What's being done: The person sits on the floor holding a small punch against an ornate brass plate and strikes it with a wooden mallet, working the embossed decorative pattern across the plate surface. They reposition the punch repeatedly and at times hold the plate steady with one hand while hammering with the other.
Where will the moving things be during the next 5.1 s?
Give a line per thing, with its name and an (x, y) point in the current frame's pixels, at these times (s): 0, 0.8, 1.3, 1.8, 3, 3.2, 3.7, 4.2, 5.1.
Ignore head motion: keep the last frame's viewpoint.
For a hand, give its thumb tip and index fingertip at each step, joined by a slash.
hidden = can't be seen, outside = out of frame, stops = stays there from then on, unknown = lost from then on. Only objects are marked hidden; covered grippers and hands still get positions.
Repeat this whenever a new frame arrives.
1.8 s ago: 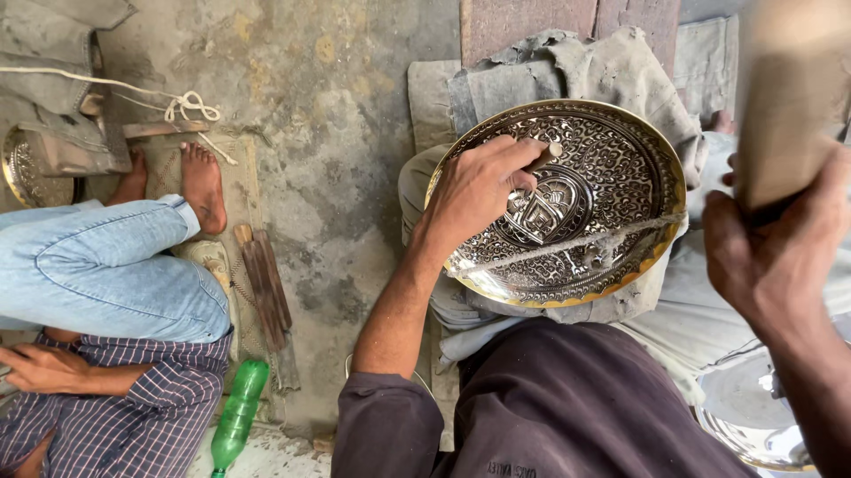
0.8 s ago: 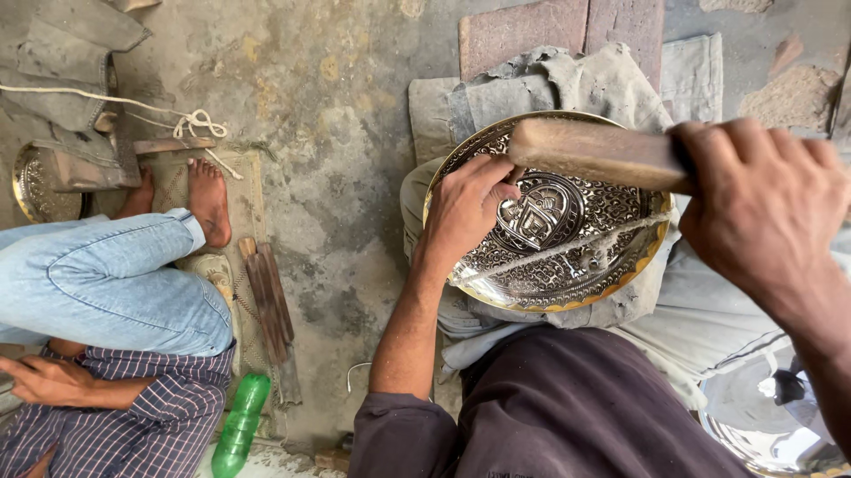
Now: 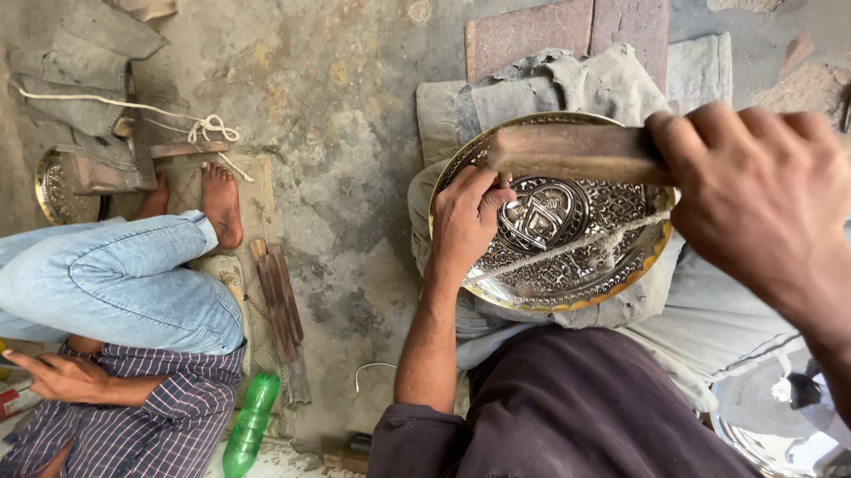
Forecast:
wooden mallet stick: (636, 155) (584, 146) (744, 136) (832, 315) (805, 325) (807, 291) (797, 225) (733, 110) (705, 130)
small metal punch: (504, 179) (480, 182) (417, 243) (408, 304) (434, 263) (432, 268) (498, 159) (539, 132) (535, 146)
left hand: (513, 183)/(504, 169) (500, 188)/(489, 181) (440, 245)/(433, 243) (423, 303)/(413, 294) (446, 267)/(431, 251) (445, 272)/(432, 263) (520, 172)/(507, 150) (541, 161)/(535, 118) (544, 166)/(535, 139)
right hand: (687, 163)/(680, 118) (618, 154)/(612, 115) (730, 208)/(766, 179) (767, 313)/(789, 309) (742, 341)/(755, 322) (748, 310)/(775, 298) (743, 261)/(782, 248) (779, 149)/(781, 101) (743, 136)/(740, 86)

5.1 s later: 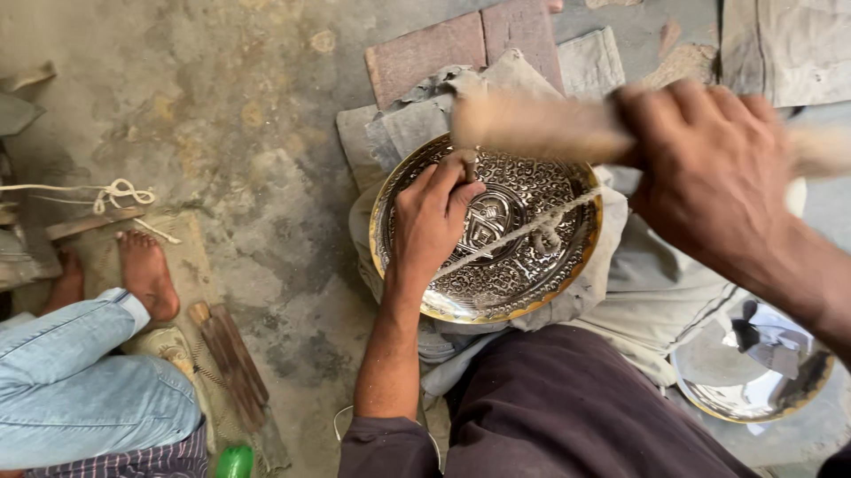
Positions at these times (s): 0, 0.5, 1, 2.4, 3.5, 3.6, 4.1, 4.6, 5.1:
wooden mallet stick: (618, 133) (603, 135) (600, 138) (576, 132) (564, 144) (553, 131) (553, 141) (548, 143) (520, 142)
small metal punch: (469, 165) (465, 167) (463, 176) (451, 179) (443, 177) stops
left hand: (482, 182)/(469, 158) (480, 183)/(467, 157) (476, 180)/(464, 158) (468, 182)/(451, 174) (460, 182)/(445, 172) (460, 182)/(445, 170) (462, 184)/(444, 187) (455, 189)/(440, 181) (454, 189)/(441, 187)
right hand: (652, 134)/(640, 91) (638, 136)/(627, 77) (646, 144)/(627, 95) (630, 148)/(606, 88) (605, 154)/(580, 101) (605, 154)/(578, 97) (606, 146)/(579, 90) (590, 145)/(582, 102) (579, 150)/(548, 92)

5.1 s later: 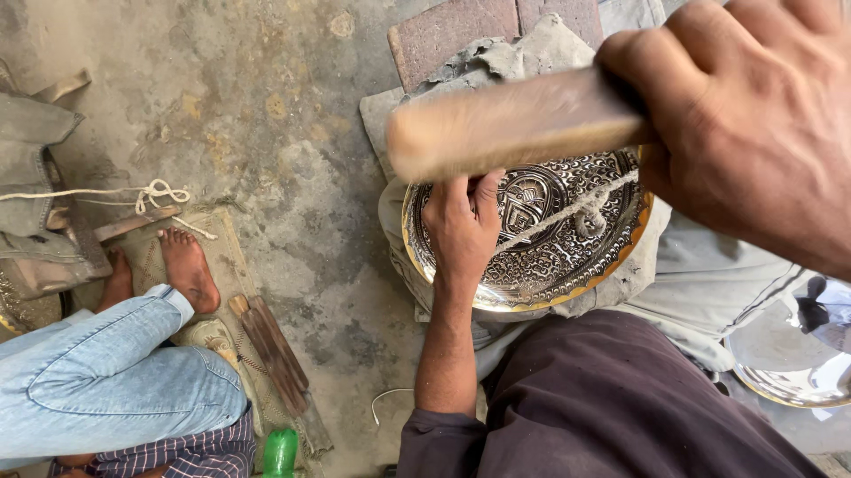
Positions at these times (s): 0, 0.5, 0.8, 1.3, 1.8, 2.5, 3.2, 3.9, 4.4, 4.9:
wooden mallet stick: (578, 113) (607, 88) (633, 121) (714, 70) (685, 69) (662, 73) (666, 116) (720, 142) (664, 144) (713, 88)
small metal punch: (486, 156) (487, 155) (494, 151) (507, 144) (522, 142) (513, 149) hidden hidden hidden (472, 154)
left hand: (498, 169)/(484, 168) (506, 167)/(491, 154) (512, 167)/(498, 144) (527, 156)/(510, 127) (538, 155)/(526, 130) (539, 160)/(520, 149) (536, 159)/(521, 150) (520, 176)/(505, 166) (484, 185)/(448, 166) (505, 160)/(481, 138)
right hand: (647, 117)/(613, 54) (708, 95)/(672, 42) (726, 119)/(682, 69) (759, 119)/(728, 69) (763, 106)/(725, 56) (742, 104)/(712, 48) (731, 131)/(714, 76) (710, 129)/(730, 85) (711, 141)/(709, 85) (772, 120)/(767, 41)

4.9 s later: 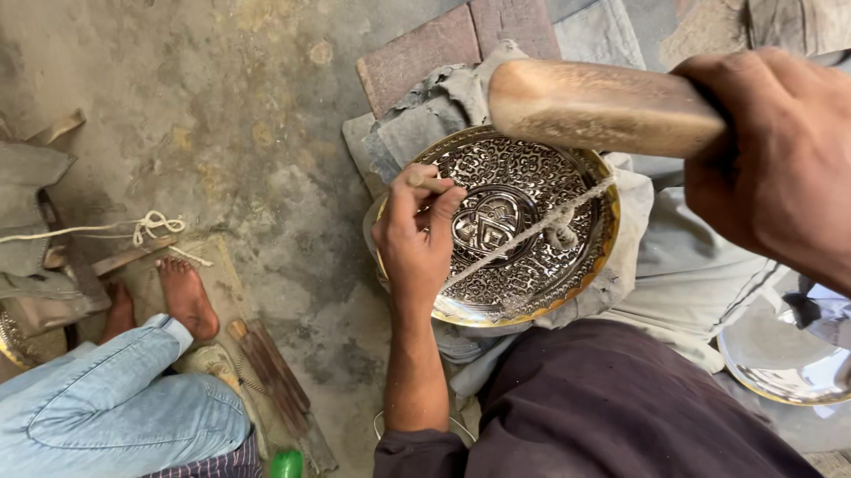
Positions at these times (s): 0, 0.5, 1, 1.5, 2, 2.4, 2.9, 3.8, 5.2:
wooden mallet stick: (645, 112) (635, 106) (615, 100) (540, 156) (551, 139) (622, 107) (531, 133) (641, 168) (715, 124)
small metal punch: (428, 183) (471, 173) (492, 163) (483, 163) (474, 162) (467, 162) (489, 164) (526, 166) (349, 299)
left hand: (461, 188)/(436, 168) (489, 184)/(472, 159) (492, 177)/(491, 146) (463, 202)/(458, 212) (470, 193)/(460, 192) (483, 172)/(468, 163) (449, 196)/(433, 194) (487, 175)/(510, 160) (377, 289)/(365, 287)
right hand: (704, 139)/(686, 67) (718, 116)/(693, 75) (672, 109)/(629, 76) (541, 155)/(533, 111) (578, 132)/(555, 96) (699, 115)/(664, 77) (616, 122)/(554, 77) (671, 197)/(669, 158) (696, 197)/(730, 161)

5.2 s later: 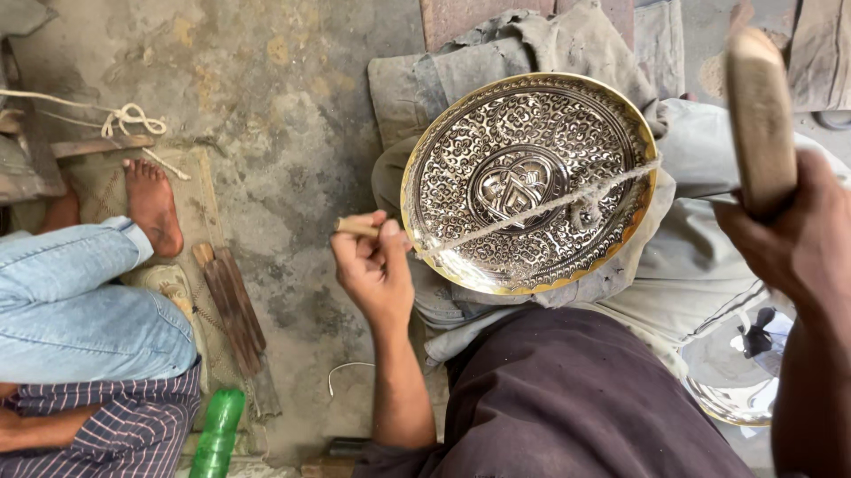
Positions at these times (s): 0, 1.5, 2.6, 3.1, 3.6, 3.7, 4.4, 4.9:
wooden mallet stick: (762, 133) (768, 238) (604, 207) (583, 214) (569, 200) (592, 212) (575, 213) (596, 226)
small metal punch: (362, 230) (492, 216) hidden hidden hidden hidden hidden hidden
left hand: (393, 225)/(380, 221) (517, 222)/(502, 207) (515, 229)/(504, 220) (514, 227)/(502, 225) (509, 225)/(502, 220) (512, 230)/(500, 219) (506, 228)/(497, 221) (494, 229)/(486, 221)
right hand: (723, 201)/(764, 173) (714, 265)/(760, 235) (663, 215)/(608, 168) (665, 217)/(615, 171) (650, 213)/(604, 161) (658, 218)/(606, 169) (648, 216)/(601, 169) (663, 223)/(614, 173)

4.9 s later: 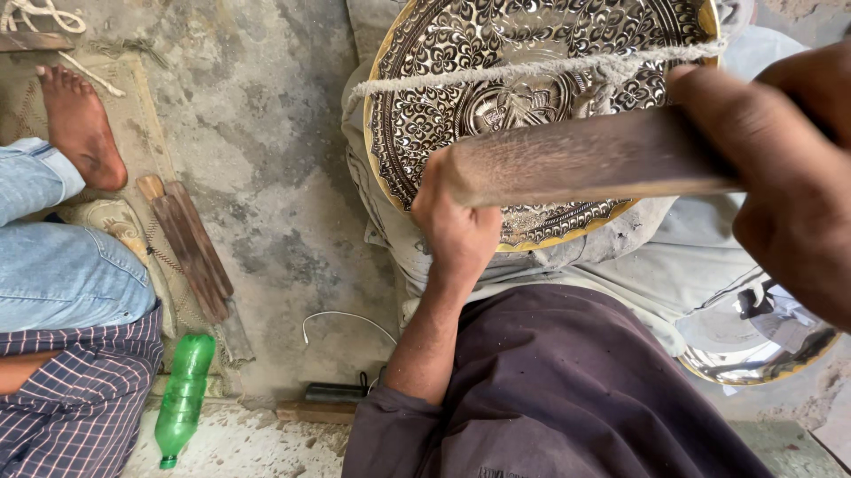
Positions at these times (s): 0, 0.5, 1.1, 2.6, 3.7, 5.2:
wooden mallet stick: (638, 153) (700, 33) (614, 95) (617, 87) (619, 106) (594, 104)
left hand: (489, 160)/(478, 148) (518, 152)/(502, 148) (514, 154)/(501, 146) (507, 148)/(493, 135) (500, 155)/(494, 141) (496, 149)/(487, 140)
right hand: (740, 150)/(685, 64) (748, 83)/(687, 8) (724, 120)/(676, 26) (724, 97)/(690, 28) (737, 142)/(708, 55) (714, 125)/(674, 20)

